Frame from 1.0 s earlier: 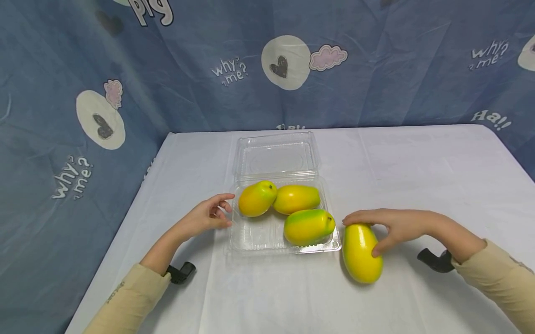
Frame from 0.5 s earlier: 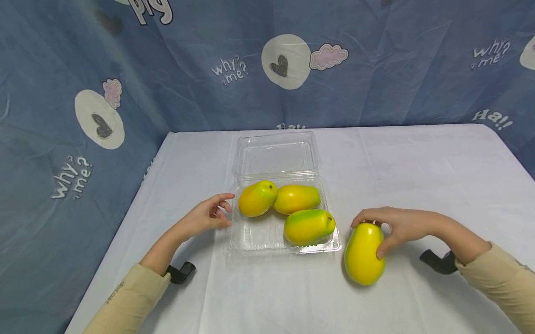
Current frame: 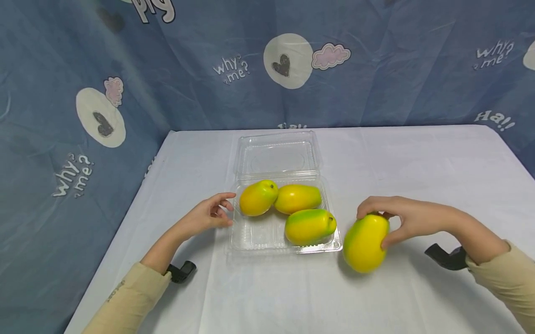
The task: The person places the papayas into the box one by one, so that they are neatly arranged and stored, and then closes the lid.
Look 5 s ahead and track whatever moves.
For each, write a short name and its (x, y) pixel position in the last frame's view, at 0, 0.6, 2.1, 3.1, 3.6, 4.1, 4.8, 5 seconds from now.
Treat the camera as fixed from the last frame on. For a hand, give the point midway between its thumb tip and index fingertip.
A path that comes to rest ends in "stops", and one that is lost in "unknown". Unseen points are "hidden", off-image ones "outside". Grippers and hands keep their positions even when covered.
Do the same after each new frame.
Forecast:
yellow-green papaya: (366, 243) (366, 235) (312, 220) (278, 224) (273, 229) (267, 230) stops
right hand: (361, 233) (363, 224) (314, 218) (272, 227) (265, 230) (262, 231) (261, 230) (265, 226)

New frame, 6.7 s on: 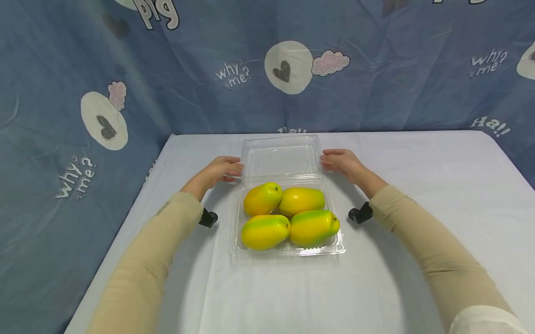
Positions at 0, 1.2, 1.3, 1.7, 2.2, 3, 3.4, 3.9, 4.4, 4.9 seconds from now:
clear plastic clamshell box: (285, 196) (286, 186) (286, 185) (286, 185) (288, 189) (284, 197) (284, 205) (284, 211) stops
left hand: (235, 163) (233, 148) (232, 146) (226, 141) (223, 141) (215, 154) (213, 170) (212, 188) (216, 205) (222, 218)
right hand: (315, 155) (322, 142) (322, 139) (328, 135) (332, 139) (333, 153) (335, 169) (335, 195) (336, 220) (331, 233)

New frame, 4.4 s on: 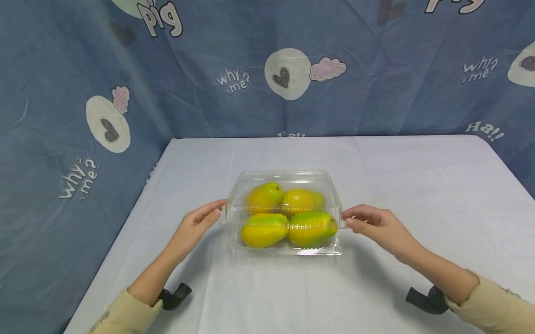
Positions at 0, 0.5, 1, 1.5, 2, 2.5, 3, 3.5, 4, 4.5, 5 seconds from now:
left hand: (217, 206) (223, 219) (225, 227) (229, 245) (228, 250) (231, 247) (232, 248) (232, 248) (227, 234) (230, 239) unknown
right hand: (335, 220) (330, 234) (330, 239) (331, 241) (330, 250) (328, 246) (329, 243) (331, 244) (333, 232) (325, 246) unknown

